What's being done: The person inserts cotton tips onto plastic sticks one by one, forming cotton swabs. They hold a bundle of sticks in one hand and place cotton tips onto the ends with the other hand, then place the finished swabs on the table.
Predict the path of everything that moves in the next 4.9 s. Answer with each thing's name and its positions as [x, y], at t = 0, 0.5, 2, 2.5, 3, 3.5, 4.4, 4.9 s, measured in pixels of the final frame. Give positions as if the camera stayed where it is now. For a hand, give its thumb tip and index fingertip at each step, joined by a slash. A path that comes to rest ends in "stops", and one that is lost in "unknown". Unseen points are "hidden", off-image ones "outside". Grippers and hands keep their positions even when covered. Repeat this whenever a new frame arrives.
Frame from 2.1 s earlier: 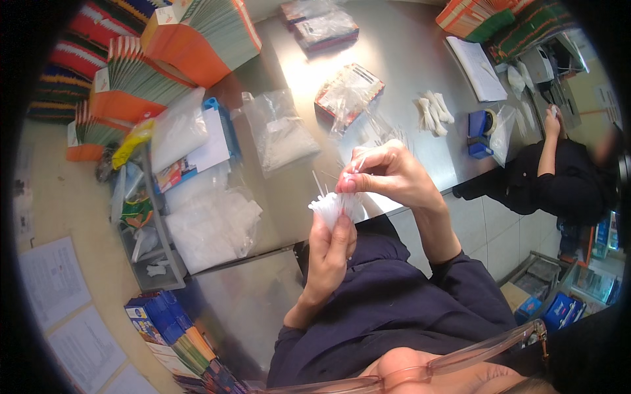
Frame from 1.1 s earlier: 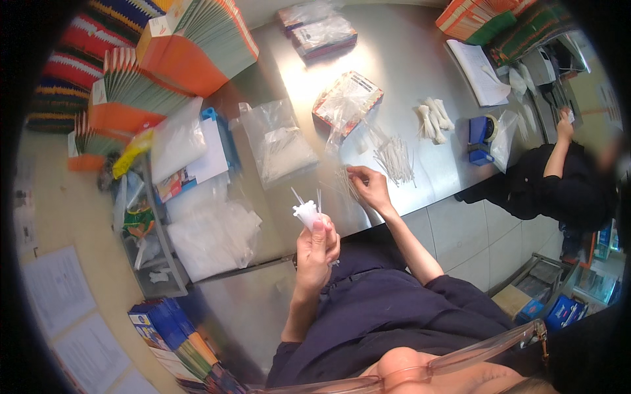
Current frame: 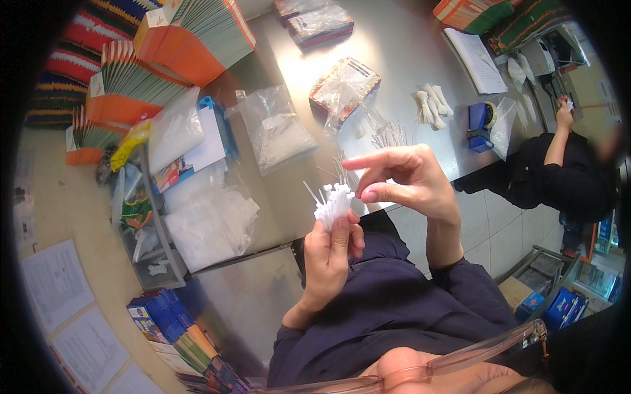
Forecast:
left hand: [343, 217]/[355, 217] [344, 218]/[350, 203] [347, 220]/[351, 213] [343, 223]/[348, 213] [345, 222]/[352, 215] [320, 209]/[340, 210] [340, 213]/[354, 218] [343, 215]/[354, 218]
right hand: [361, 195]/[354, 183] [355, 201]/[353, 192] [348, 189]/[344, 182] [357, 195]/[346, 178] [348, 178]/[341, 173] [345, 163]/[347, 158] [359, 186]/[356, 175] [354, 187]/[351, 176]

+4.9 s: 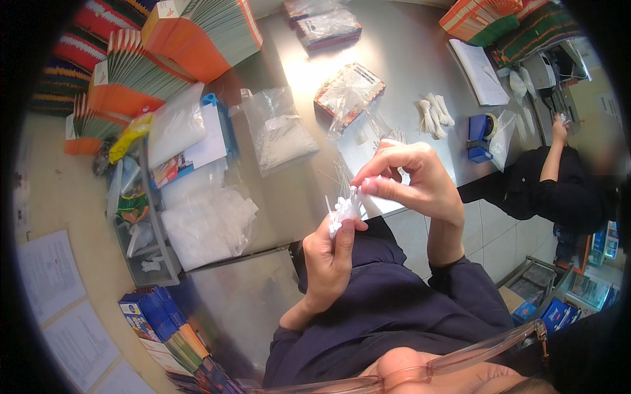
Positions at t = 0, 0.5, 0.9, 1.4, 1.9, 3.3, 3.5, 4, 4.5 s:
bundle of white plastic sticks: [343, 213] [346, 212] [307, 206] [338, 205] [341, 209] [348, 218] stops
left hand: [348, 219]/[358, 222] [351, 220]/[357, 229] [310, 211]/[322, 227] [340, 216]/[350, 217] [343, 221]/[353, 221] [352, 230]/[358, 234] [350, 227]/[350, 226] [352, 230]/[349, 229] [355, 228]/[354, 231]
right hand: [362, 191]/[359, 180] [370, 161]/[367, 156] [348, 161]/[354, 161] [358, 205]/[353, 183] [351, 194]/[348, 185] [368, 197]/[370, 185] [363, 218]/[365, 196] [362, 199]/[365, 189] [366, 194]/[360, 187]

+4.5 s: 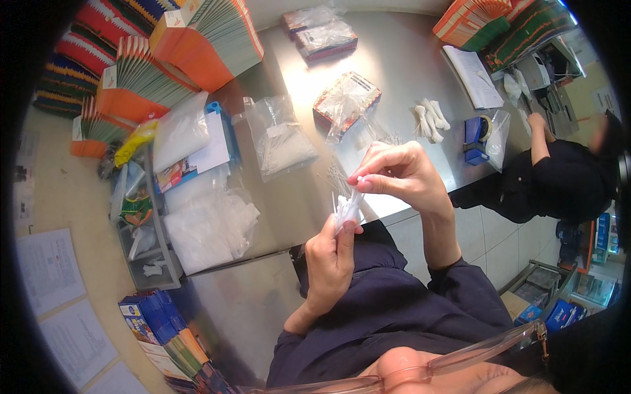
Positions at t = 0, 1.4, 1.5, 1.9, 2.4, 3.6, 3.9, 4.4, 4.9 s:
bundle of white plastic sticks: [346, 212] [334, 203] [335, 203] [335, 208] [339, 211] [343, 207] [299, 204] [331, 200] [347, 206]
left hand: [351, 222]/[351, 226] [337, 207]/[352, 214] [337, 210]/[352, 217] [338, 212]/[354, 221] [341, 217]/[357, 226] [344, 214]/[353, 224] [305, 208]/[319, 216] [332, 205]/[348, 214] [350, 211]/[366, 220]
right hand: [360, 186]/[354, 180] [343, 190]/[346, 188] [345, 188]/[345, 181] [346, 206]/[346, 194] [344, 202]/[348, 196] [360, 141]/[349, 146] [360, 159]/[363, 163] [364, 174]/[353, 151] [355, 200]/[354, 189]

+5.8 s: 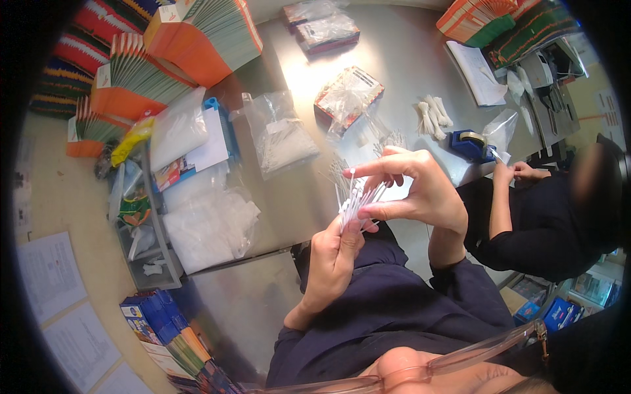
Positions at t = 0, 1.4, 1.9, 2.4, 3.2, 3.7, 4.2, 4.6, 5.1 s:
bundle of white plastic sticks: [352, 213] [358, 217] [356, 213] [352, 211] [325, 209] [354, 209] [354, 211] [340, 212] [347, 205]
left hand: [352, 219]/[368, 225] [358, 224]/[373, 232] [355, 222]/[371, 232] [352, 221]/[369, 232] [328, 210]/[344, 222] [354, 210]/[365, 224] [354, 214]/[365, 232] [341, 216]/[353, 231] [346, 207]/[355, 222]
right hand: [364, 208]/[361, 185] [363, 204]/[361, 191] [364, 200]/[359, 179] [361, 185]/[347, 176] [351, 160]/[354, 158] [352, 203]/[349, 192] [353, 188]/[352, 184] [369, 138]/[368, 142] [360, 179]/[353, 166]

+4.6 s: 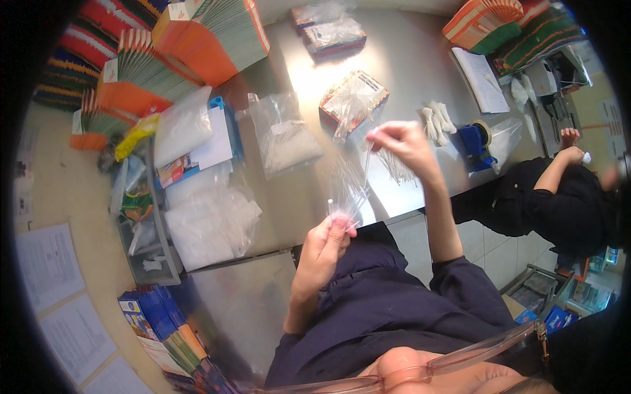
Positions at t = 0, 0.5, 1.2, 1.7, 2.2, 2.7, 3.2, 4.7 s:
bundle of white plastic sticks: [341, 215] [349, 207] [322, 227] [361, 216] [422, 218] [423, 265] [420, 211] [442, 211]
left hand: [343, 218]/[354, 233] [348, 210]/[356, 225] [319, 215]/[337, 225] [366, 210]/[369, 210] [430, 237]/[428, 215] [427, 242]/[429, 243] [425, 222]/[428, 221] [452, 213]/[447, 208]
right hand: [372, 142]/[371, 146] [362, 183]/[356, 169] [357, 243]/[356, 234] [384, 222]/[370, 232] [429, 235]/[428, 224] [417, 233]/[404, 238] [439, 198]/[428, 193] [459, 209]/[454, 194]

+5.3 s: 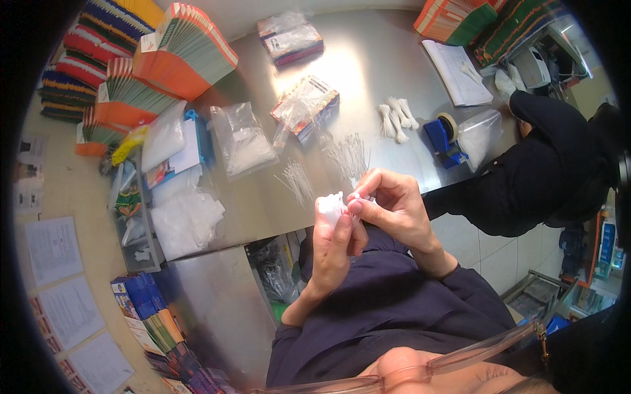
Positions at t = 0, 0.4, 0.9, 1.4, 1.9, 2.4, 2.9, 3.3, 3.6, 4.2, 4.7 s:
bundle of white plastic sticks: [331, 208] [336, 209] [338, 210] [335, 208] [341, 214] [336, 217] [341, 221] stops
left hand: [344, 212]/[349, 209] [350, 213]/[353, 213] [352, 211]/[355, 208] [341, 210]/[349, 209] [352, 215]/[355, 206] [347, 218]/[349, 217] [353, 221]/[349, 222] [352, 221]/[349, 225] [352, 222]/[350, 224] [356, 224]/[356, 226] [354, 222]/[356, 220]
right hand: [352, 209]/[351, 198] [353, 203]/[349, 191] [351, 210]/[348, 197] [357, 206]/[353, 200] [356, 207]/[352, 202] [356, 217]/[352, 207] [357, 218]/[355, 206] [361, 217]/[363, 208] [358, 219]/[357, 209] [359, 220]/[357, 208] [356, 221]/[357, 217]

